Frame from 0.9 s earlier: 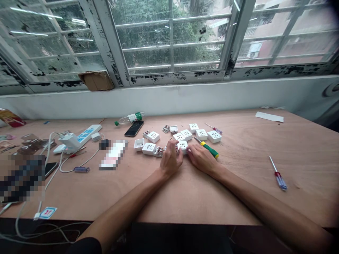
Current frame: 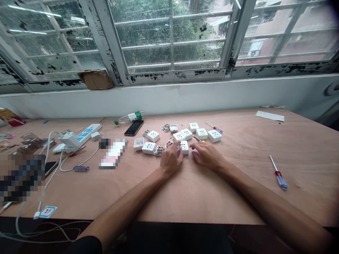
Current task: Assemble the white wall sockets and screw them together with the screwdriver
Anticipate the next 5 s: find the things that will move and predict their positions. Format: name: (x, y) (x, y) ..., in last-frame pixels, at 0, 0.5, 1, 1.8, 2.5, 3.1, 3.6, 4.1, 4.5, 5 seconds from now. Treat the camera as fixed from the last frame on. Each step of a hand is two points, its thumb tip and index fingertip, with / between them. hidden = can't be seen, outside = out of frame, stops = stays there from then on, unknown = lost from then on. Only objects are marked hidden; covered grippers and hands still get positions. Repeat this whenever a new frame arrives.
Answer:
green and yellow screwdriver: (201, 142) (201, 142) (201, 142) (201, 142) (201, 142) (201, 142) (201, 142) (204, 145) (203, 140) (204, 135)
left hand: (181, 149)/(182, 143) (181, 150)/(183, 144) (181, 150)/(183, 143) (186, 152)/(187, 144) (186, 152)/(188, 143) (187, 152)/(187, 143) (186, 151)/(188, 146) (187, 152)/(190, 149) stops
right hand: (195, 152)/(189, 149) (195, 152)/(189, 152) (194, 152)/(189, 152) (191, 145)/(189, 146) (191, 146)/(187, 148) (191, 148)/(187, 147) (191, 150)/(186, 148) (204, 147)/(204, 145) (201, 141)/(200, 138) (198, 137)/(206, 130)

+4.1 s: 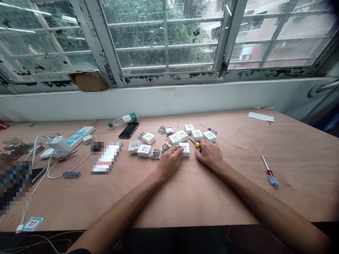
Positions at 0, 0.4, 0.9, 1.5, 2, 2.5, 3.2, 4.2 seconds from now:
green and yellow screwdriver: (199, 146) (198, 141) (199, 137) (200, 137) (198, 139) (192, 134) (186, 131) (186, 132)
right hand: (200, 148)/(199, 146) (197, 143)/(195, 140) (193, 139)/(201, 132) (196, 137)/(203, 128) (194, 140)/(201, 131) (187, 135)/(188, 126) (188, 135)/(184, 129) (186, 135)/(180, 129)

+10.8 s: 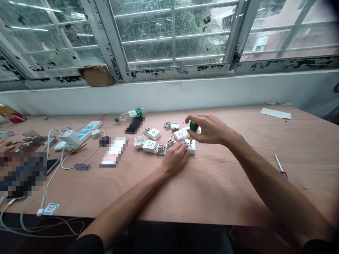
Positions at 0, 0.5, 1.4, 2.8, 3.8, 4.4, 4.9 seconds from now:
white wall socket: (191, 146) (190, 146) (192, 146) (189, 145) (188, 140) stops
green and yellow screwdriver: (193, 129) (193, 129) (193, 129) (209, 139) (204, 140) stops
left hand: (188, 151)/(190, 147) (188, 151)/(190, 147) (188, 151)/(190, 147) (188, 149)/(187, 147) (186, 151)/(182, 157) (187, 151)/(183, 156) (177, 147)/(178, 138)
right hand: (190, 130)/(187, 126) (191, 132)/(186, 125) (191, 133)/(185, 126) (206, 138)/(209, 140) (194, 152)/(195, 154) (193, 151)/(194, 154) (188, 157)/(184, 152)

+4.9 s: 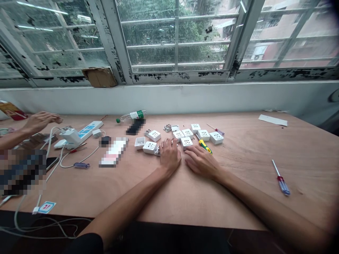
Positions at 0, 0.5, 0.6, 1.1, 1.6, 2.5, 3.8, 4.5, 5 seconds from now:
socket base with exposed terminals: (171, 145) (180, 147) (181, 147) (186, 149) (189, 146) (187, 147) (185, 151) stops
white socket cover: (203, 134) (203, 134) (203, 134) (203, 134) (203, 134) (204, 132) (187, 142) stops
left hand: (176, 149)/(178, 141) (181, 149)/(182, 142) (182, 150)/(183, 142) (184, 152)/(188, 144) (190, 150)/(191, 141) (189, 151)/(188, 141) (192, 151)/(185, 135) (192, 151)/(185, 137) (190, 150)/(185, 138)
right hand: (188, 160)/(183, 154) (185, 160)/(181, 149) (186, 158)/(181, 149) (192, 154)/(185, 147) (196, 145)/(193, 144) (206, 138)/(199, 129) (188, 149)/(184, 142) (185, 151)/(182, 144) (188, 150)/(182, 145)

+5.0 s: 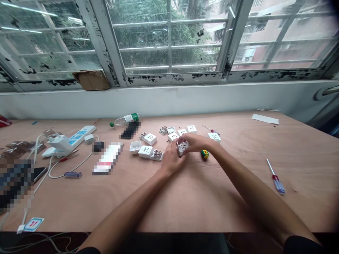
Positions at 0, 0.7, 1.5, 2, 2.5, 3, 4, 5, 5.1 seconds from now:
left hand: (187, 152)/(182, 140) (186, 155)/(181, 146) (187, 154)/(180, 147) (187, 154)/(180, 147) (187, 153)/(181, 147) (188, 152)/(181, 144) (188, 152)/(180, 138) stops
right hand: (185, 153)/(178, 148) (182, 141)/(180, 142) (183, 140)/(180, 142) (183, 140)/(179, 141) (187, 143)/(183, 142) (188, 145)/(182, 144) (186, 147)/(176, 143) stops

